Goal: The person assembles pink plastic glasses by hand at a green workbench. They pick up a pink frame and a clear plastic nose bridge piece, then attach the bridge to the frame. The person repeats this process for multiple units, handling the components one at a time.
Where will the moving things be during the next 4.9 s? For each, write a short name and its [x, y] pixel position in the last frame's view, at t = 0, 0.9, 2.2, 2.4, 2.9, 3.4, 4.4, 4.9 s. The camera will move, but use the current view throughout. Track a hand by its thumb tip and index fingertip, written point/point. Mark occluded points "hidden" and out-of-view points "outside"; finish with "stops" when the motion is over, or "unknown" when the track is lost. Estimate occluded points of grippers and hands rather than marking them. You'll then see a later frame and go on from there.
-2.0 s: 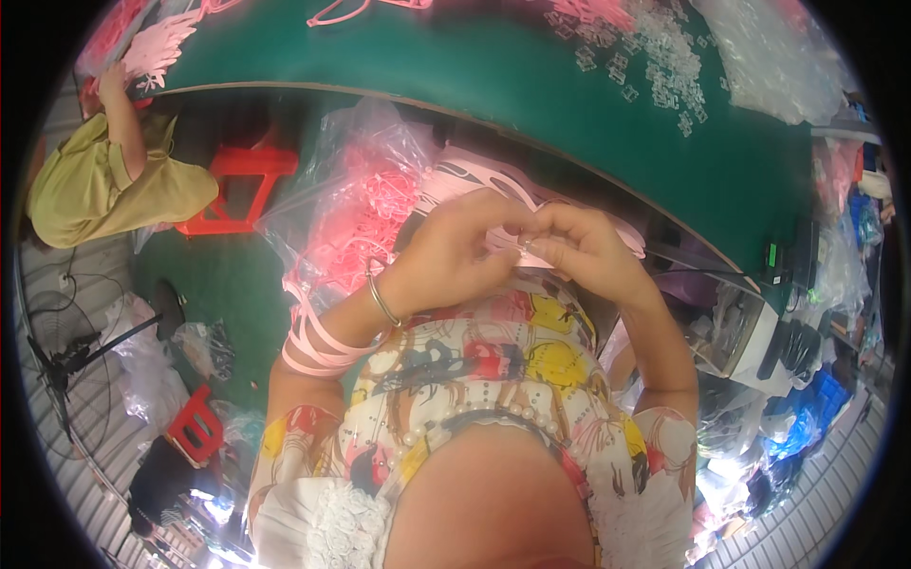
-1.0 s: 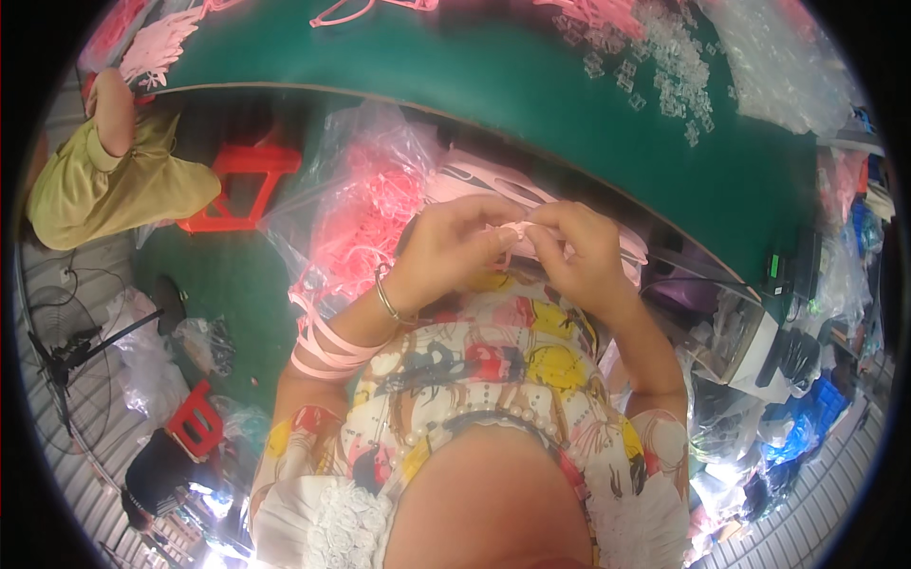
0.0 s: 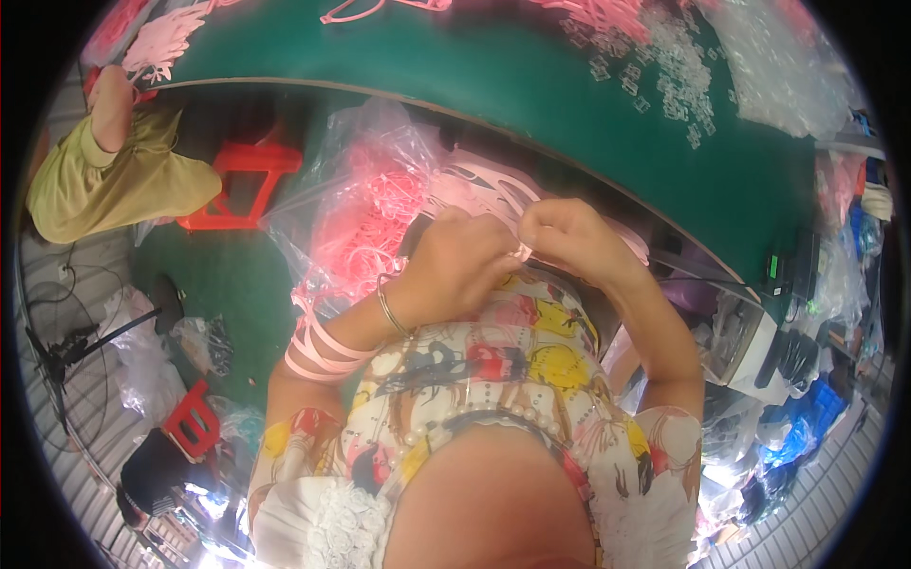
pink glasses frame: hidden [514, 167] [567, 234] [599, 224] [573, 229] [571, 225] [581, 227] [586, 228]
pale pink split strap: [521, 250] [537, 220] [556, 239] [562, 241] [582, 253] [577, 243] [555, 243] [574, 256]
small clear plastic piece: [522, 252] [552, 195] hidden hidden hidden hidden hidden hidden
left hand: [512, 263]/[513, 248] [442, 190]/[443, 174] [543, 185]/[563, 194] [548, 196]/[558, 193] [547, 222]/[568, 196] [560, 217]/[564, 202] [525, 238]/[520, 246] [556, 232]/[544, 245]
right hand: [525, 236]/[525, 248] [560, 211]/[546, 186] [546, 277]/[586, 193] [580, 269]/[625, 191] [557, 275]/[592, 191] [549, 248]/[578, 188] [586, 266]/[585, 248] [602, 265]/[604, 263]

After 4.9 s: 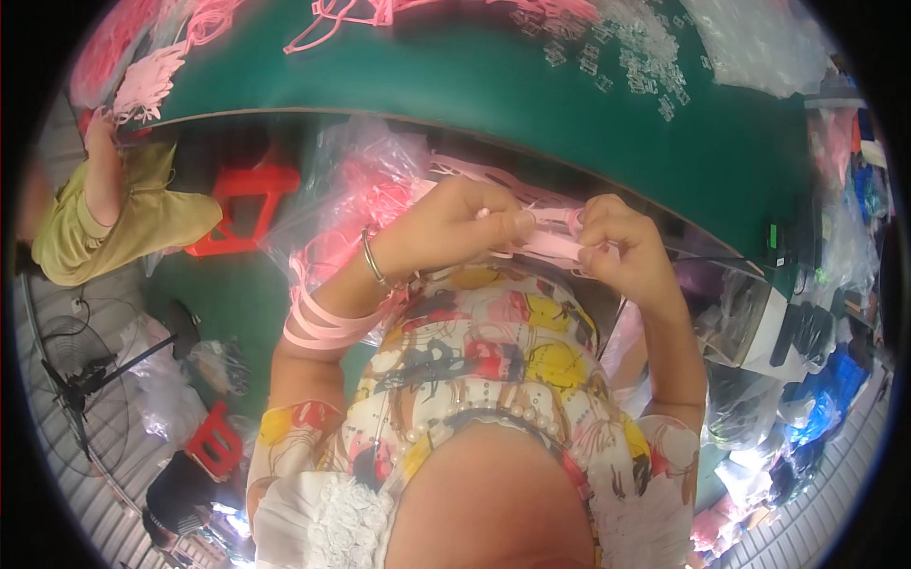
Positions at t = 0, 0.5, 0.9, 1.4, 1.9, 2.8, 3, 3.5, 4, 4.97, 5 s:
pink glasses frame: [561, 218] [569, 217] [584, 213] [605, 207] [589, 218] [566, 216] [563, 214] [581, 199] hidden hidden hidden
pale pink split strap: [549, 248] [560, 244] [560, 247] [566, 248] [564, 266] [566, 261] [560, 274] [555, 262] [561, 252] [519, 243] [519, 243]
small clear plastic piece: hidden hidden hidden hidden [587, 256] [567, 262] [561, 273] [556, 261] [564, 251] [531, 245] [531, 245]
left hand: [525, 225]/[518, 239] [545, 198]/[537, 202] [596, 83]/[604, 70] [592, 209]/[590, 209] [559, 251]/[575, 241] [557, 263]/[555, 264] [552, 281]/[552, 280] [539, 257]/[533, 278] [546, 247]/[549, 256] [520, 246]/[526, 242] [518, 246]/[526, 233]
right hand: [582, 254]/[583, 252] [593, 264]/[595, 263] [586, 265]/[590, 265] [592, 264]/[598, 260] [594, 263]/[597, 263] [579, 262]/[579, 268] [574, 267]/[575, 265] [571, 264]/[578, 260] [558, 266]/[559, 238] [542, 248]/[536, 230] [540, 248]/[533, 230]

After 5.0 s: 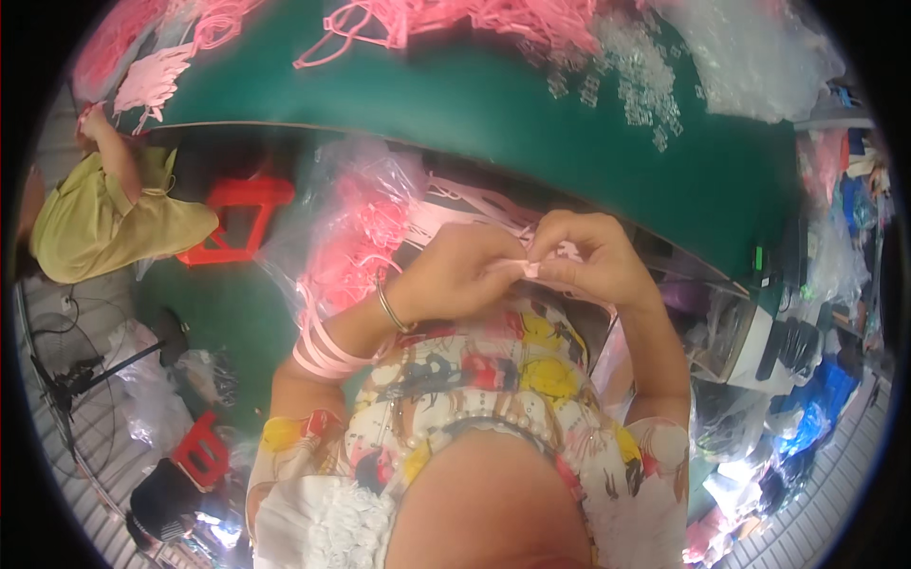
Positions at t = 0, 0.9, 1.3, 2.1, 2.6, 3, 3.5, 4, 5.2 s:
pale pink split strap: [520, 267] [305, 295] [338, 287] hidden hidden hidden hidden hidden hidden
pink glasses frame: [347, 20] [347, 20] [347, 20] [391, 124] [480, 259] [500, 278] [521, 280] [510, 287] [498, 289]
pale pink split strap: hidden hidden hidden hidden hidden hidden [579, 241] [506, 233] [483, 212]
left hand: [519, 270]/[526, 258] [432, 228]/[454, 221] [533, 298]/[560, 283] [391, 195]/[366, 170] [477, 254]/[490, 245] [496, 274]/[506, 266] [518, 279]/[522, 273] [491, 274]/[507, 281] [488, 267]/[490, 262]
right hand: [540, 272]/[533, 255] [314, 314]/[298, 290] [281, 136]/[267, 119] [447, 170]/[434, 156] [605, 251]/[609, 241] [616, 245]/[619, 237] [632, 256]/[625, 246] [553, 267]/[545, 276] [505, 262]/[498, 282]

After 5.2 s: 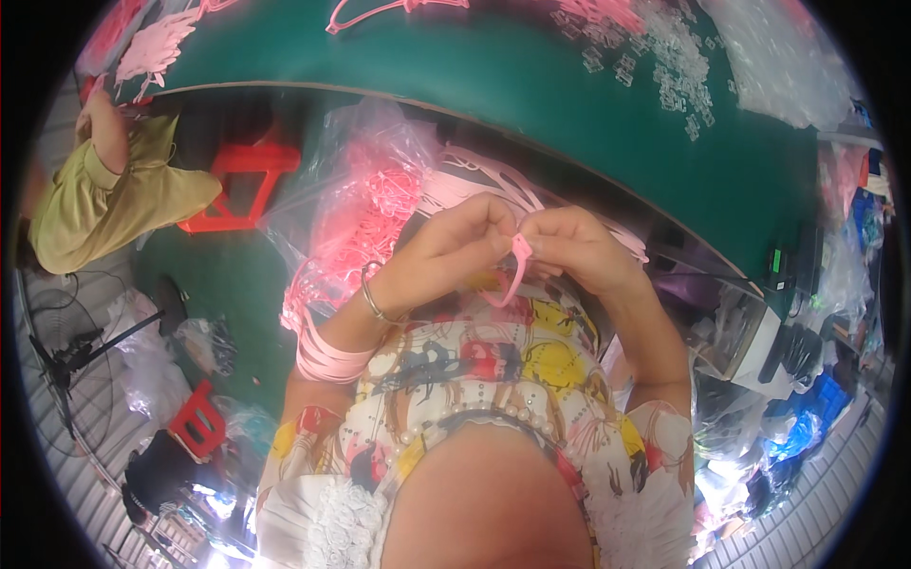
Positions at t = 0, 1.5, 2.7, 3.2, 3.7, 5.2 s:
pink glasses frame: [515, 267] [425, 250] [462, 281] [465, 279] hidden hidden
pale pink split strap: [505, 185] [476, 203] [518, 239] [521, 238] [563, 216] [508, 173]
left hand: [508, 243]/[510, 238] [440, 209]/[443, 218] [475, 252]/[467, 265] [477, 252]/[471, 266] [506, 266]/[509, 270] [480, 251]/[484, 252]
right hand: [525, 239]/[516, 260] [504, 195]/[502, 200] [557, 223]/[553, 221] [564, 219]/[559, 216] [600, 90]/[610, 83] [519, 248]/[514, 235]

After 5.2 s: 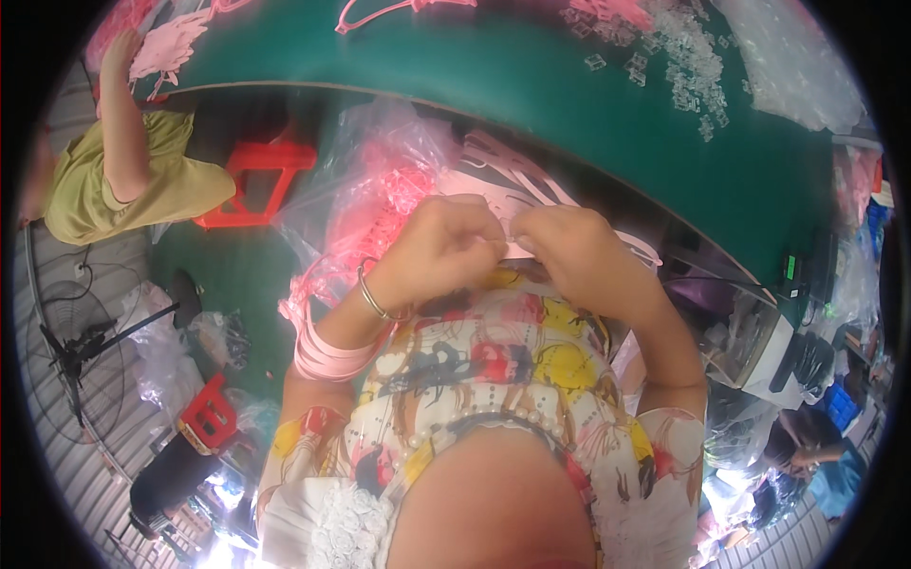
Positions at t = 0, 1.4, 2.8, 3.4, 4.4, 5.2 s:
pink glasses frame: hidden hidden [534, 262] [485, 267] [512, 134] [708, 161]
pale pink split strap: [520, 174] [510, 171] [501, 184] [507, 183] [517, 186] [565, 231]
small clear plastic piece: [510, 239] [513, 221] [517, 232] [510, 238] [580, 182] hidden
left hand: [490, 252]/[494, 253] [506, 230]/[513, 212] [504, 239]/[501, 231] [498, 234]/[506, 252] [452, 214]/[461, 212] [380, 134]/[391, 124]
right hand: [529, 250]/[525, 236] [532, 219]/[531, 215] [521, 224]/[529, 243] [520, 241]/[519, 233] [588, 188]/[569, 177] [777, 269]/[761, 245]

